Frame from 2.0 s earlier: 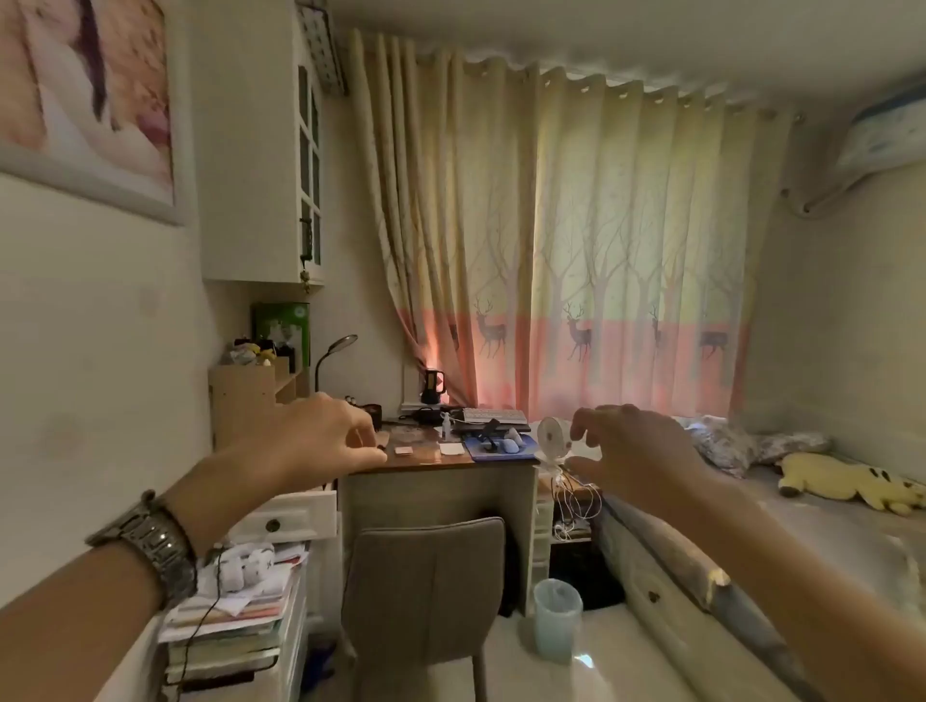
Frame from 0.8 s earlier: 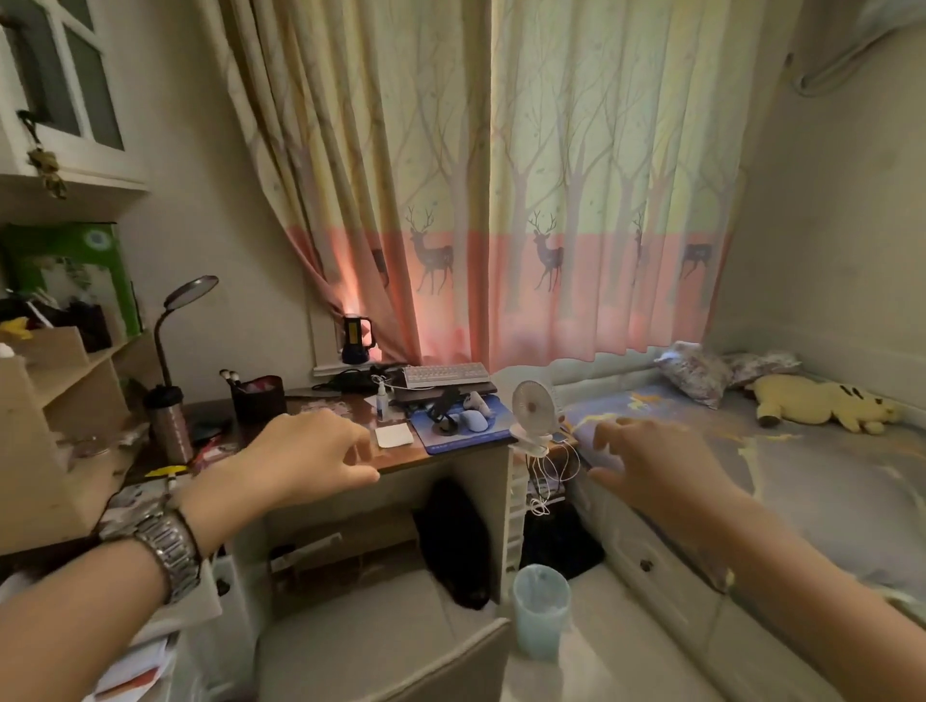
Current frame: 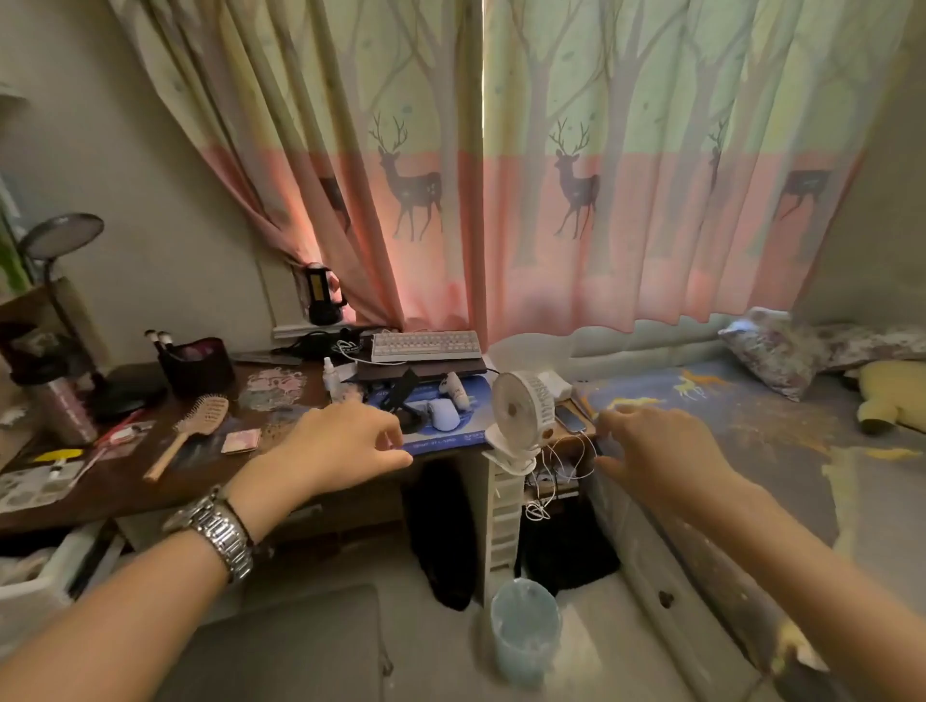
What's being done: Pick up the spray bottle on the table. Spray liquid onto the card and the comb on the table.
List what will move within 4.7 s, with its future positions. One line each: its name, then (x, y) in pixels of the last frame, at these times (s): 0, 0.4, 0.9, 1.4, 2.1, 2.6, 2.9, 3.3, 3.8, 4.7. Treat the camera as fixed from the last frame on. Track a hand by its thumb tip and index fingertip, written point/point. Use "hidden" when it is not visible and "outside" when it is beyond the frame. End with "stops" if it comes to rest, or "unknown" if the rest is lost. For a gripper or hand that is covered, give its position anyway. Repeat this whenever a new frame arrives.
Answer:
left hand: (418, 454)/(405, 446) (387, 426)/(374, 421) (310, 394)/(295, 399) (313, 357)/(301, 359) (239, 343)/(228, 346) (219, 351)/(215, 353) (212, 363)/(210, 366) (229, 389)/(232, 387) (237, 424)/(240, 414) (237, 446)/(249, 422)
right hand: (592, 447)/(600, 428) (508, 400)/(509, 384) (435, 361)/(437, 349) (397, 324)/(398, 318) (347, 316)/(345, 310) (277, 343)/(281, 335) (261, 353)/(265, 345) (272, 394)/(273, 384) (306, 385)/(308, 371) (321, 379)/(322, 357)

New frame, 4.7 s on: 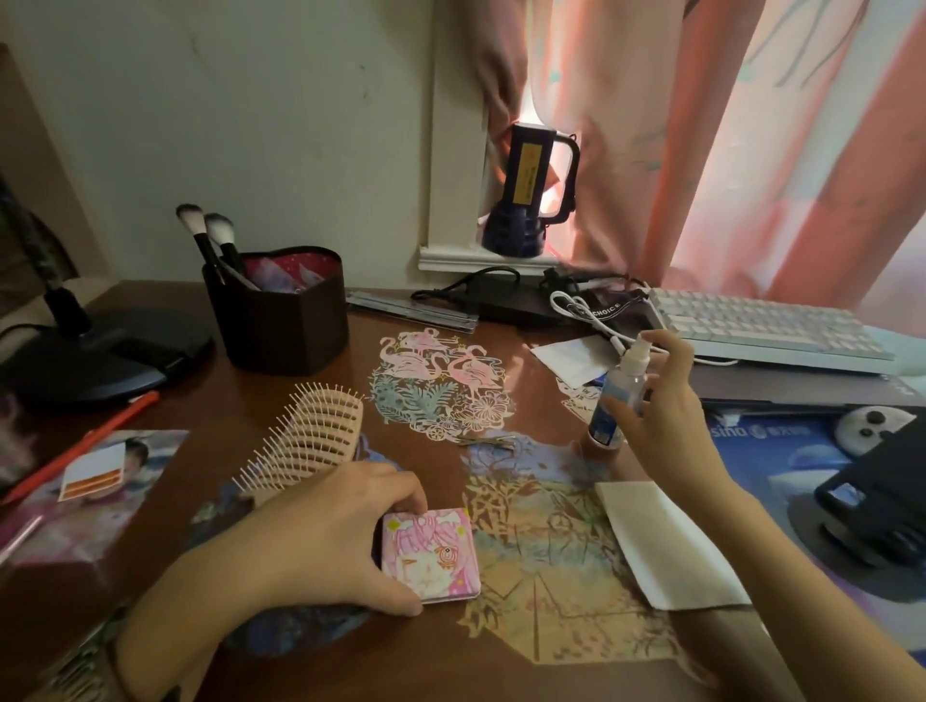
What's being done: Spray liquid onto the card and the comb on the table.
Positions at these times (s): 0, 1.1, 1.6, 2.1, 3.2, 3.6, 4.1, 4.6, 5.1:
small clear spray bottle with blue label: (618, 397) (624, 499) (605, 519) (616, 528) (623, 525) (593, 514) (598, 533) (617, 492) (582, 457)
pink illustrated square card: (431, 554) (462, 502) stops
left hand: (434, 606)/(443, 504) (428, 523)/(431, 462) (425, 526)/(428, 467) (424, 527)/(427, 470) (418, 523)/(421, 469) (418, 533)/(419, 474) (417, 531)/(418, 473) (416, 526)/(420, 467) (419, 525)/(427, 464)
right hand: (607, 392)/(635, 338) (595, 463)/(547, 385) (581, 479)/(525, 407) (596, 555)/(569, 418) (578, 540)/(549, 395) (566, 549)/(524, 447) (573, 572)/(536, 483) (589, 531)/(555, 429) (563, 475)/(536, 400)

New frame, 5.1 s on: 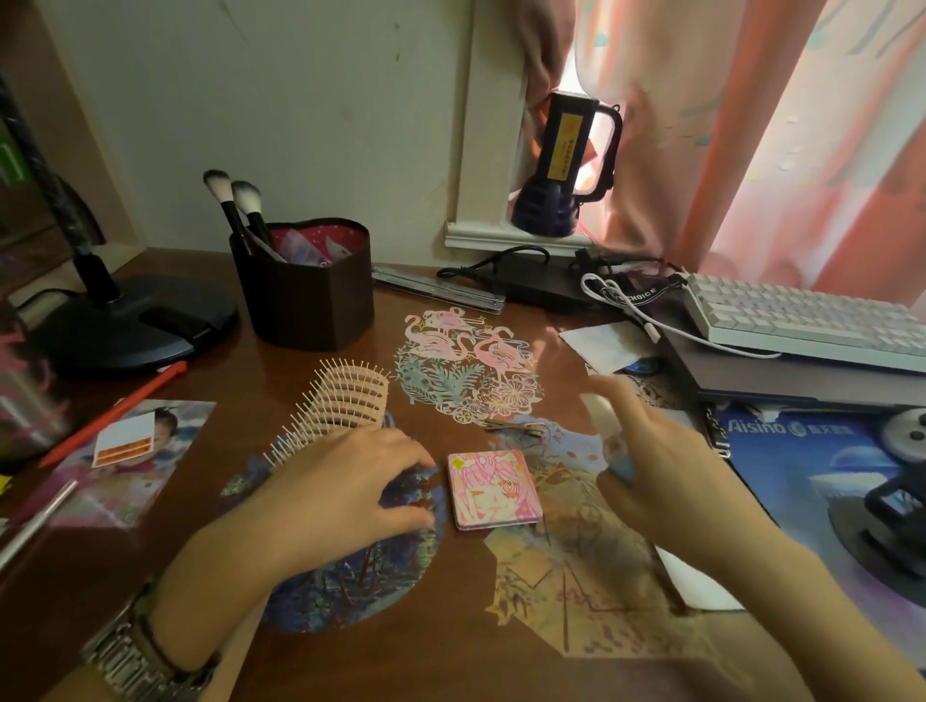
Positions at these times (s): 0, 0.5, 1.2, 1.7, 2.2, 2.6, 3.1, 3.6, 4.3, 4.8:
small clear spray bottle with blue label: (616, 449) (607, 448) (616, 417) (611, 419) (554, 435) (398, 535) (412, 572) (438, 577) (616, 348) (611, 358)
beige paddle hairbrush (comb): (333, 412) (333, 412) (333, 412) (326, 469) (340, 434) stops
left hand: (447, 510)/(455, 449) (449, 510)/(456, 449) (382, 444)/(380, 389) (373, 465)/(364, 427) (347, 391)/(351, 377) (243, 433)/(255, 421) (221, 432)/(231, 420) (242, 435)/(249, 424) (246, 447)/(255, 430) (241, 454)/(253, 433)
right hand: (596, 467)/(573, 389) (594, 461)/(573, 389) (597, 446)/(569, 354) (589, 449)/(561, 354) (531, 471)/(489, 368) (371, 551)/(320, 470) (380, 600)/(310, 509) (413, 597)/(357, 528) (593, 340)/(627, 271) (576, 341)/(629, 283)

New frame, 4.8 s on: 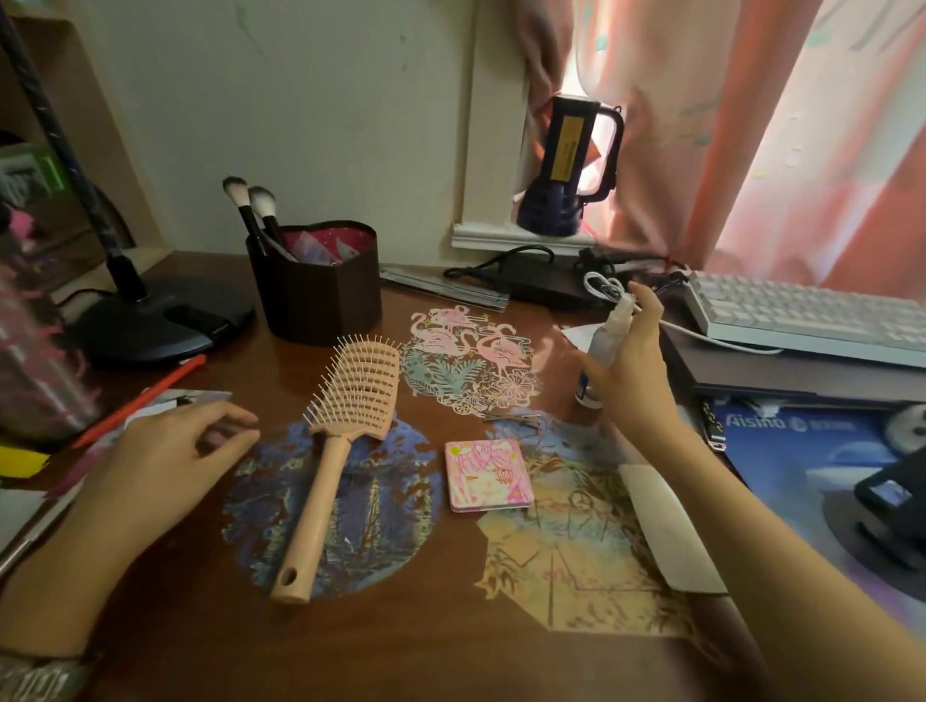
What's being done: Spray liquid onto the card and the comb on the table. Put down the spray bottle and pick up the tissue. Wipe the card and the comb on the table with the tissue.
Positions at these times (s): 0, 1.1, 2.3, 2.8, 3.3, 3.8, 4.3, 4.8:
white folded tissue: (673, 531) (673, 531) (497, 459) (499, 473) (488, 481) (469, 460) (464, 460) (483, 484)
left hand: (253, 438)/(265, 419) (320, 409)/(326, 391) (462, 509)/(448, 441) (461, 507)/(452, 439) (460, 509)/(451, 439) (460, 514)/(450, 441) (459, 519)/(447, 434) (460, 520)/(447, 429)
right hand: (571, 335)/(620, 278) (671, 514)/(674, 493) (486, 500)/(473, 454) (497, 518)/(477, 471) (491, 530)/(467, 482) (467, 500)/(449, 458) (462, 501)/(445, 459) (494, 531)/(469, 487)

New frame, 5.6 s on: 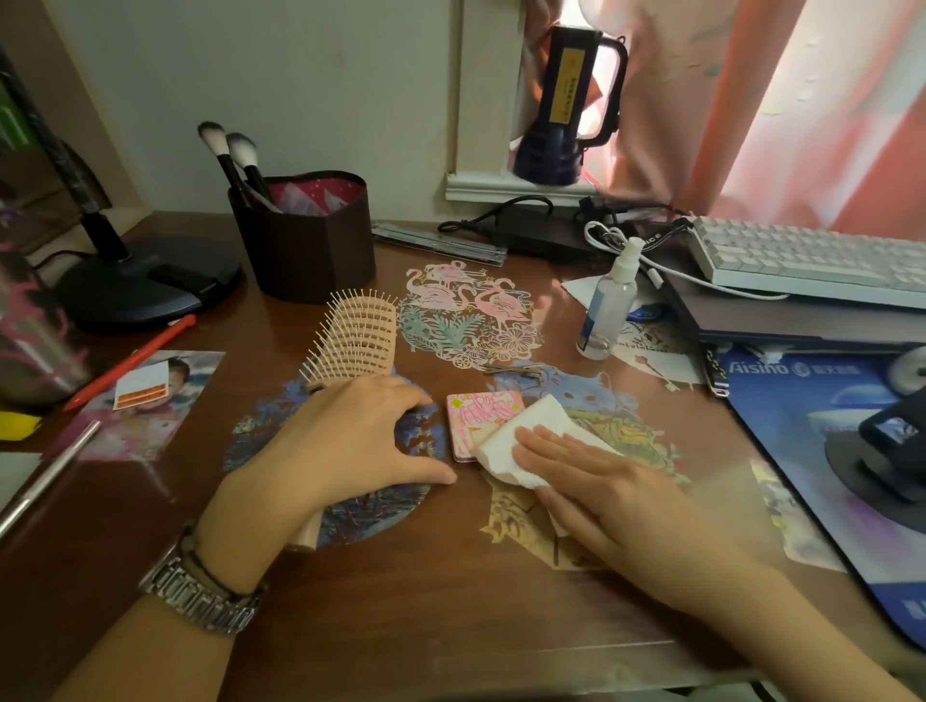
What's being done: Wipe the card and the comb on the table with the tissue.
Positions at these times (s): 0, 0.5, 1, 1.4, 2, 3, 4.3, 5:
pink illustrated square card: (483, 423) (483, 423) (494, 425) (462, 395) (453, 403) stops
white folded tissue: (535, 443) (567, 443) (596, 429) (593, 428) (596, 426) (619, 432) (492, 472) (503, 464)
silver metal hair clip: (511, 372) (511, 372) (511, 372) (511, 372) (511, 372) (506, 472) hidden hidden
left hand: (471, 474)/(450, 388) (493, 467)/(484, 368) (497, 462)/(493, 381) (458, 432)/(444, 356) (511, 397)/(505, 348) (519, 460)/(508, 456) (443, 453)/(449, 444) (438, 458)/(445, 454)
right hand: (539, 490)/(507, 447) (573, 485)/(544, 450) (593, 466)/(565, 430) (594, 465)/(565, 430) (597, 463)/(566, 428) (625, 464)/(591, 428) (487, 534)/(472, 485) (496, 513)/(478, 470)

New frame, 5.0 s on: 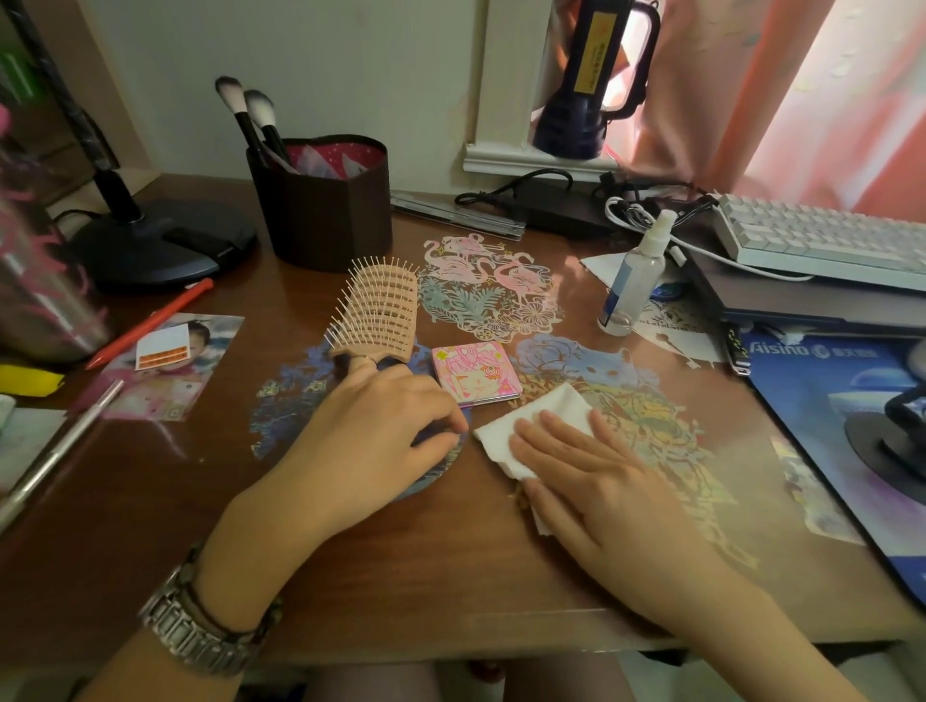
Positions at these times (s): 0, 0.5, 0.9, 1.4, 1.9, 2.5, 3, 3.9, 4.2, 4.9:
white folded tissue: (532, 433) (543, 427) (541, 427) (542, 422) (627, 404) (668, 406) (667, 406) (648, 398) (609, 396) (601, 395)
silver metal hair clip: hidden hidden hidden hidden (562, 436) (577, 421) (564, 328) (548, 338) stops
left hand: (469, 425)/(473, 421) (471, 427)/(473, 423) (477, 427)/(475, 429) (488, 433)/(480, 434) (556, 428)/(550, 411) (575, 413)/(568, 410) (558, 324)/(555, 322) (394, 321)/(394, 312) (387, 310)/(390, 312) (344, 342)/(430, 315)
right hand: (527, 480)/(505, 439) (544, 473)/(524, 432) (548, 469)/(522, 431) (558, 457)/(529, 416) (630, 425)/(610, 400) (676, 441)/(639, 408) (671, 444)/(636, 412) (643, 431)/(617, 410) (596, 426)/(575, 397) (591, 438)/(577, 411)

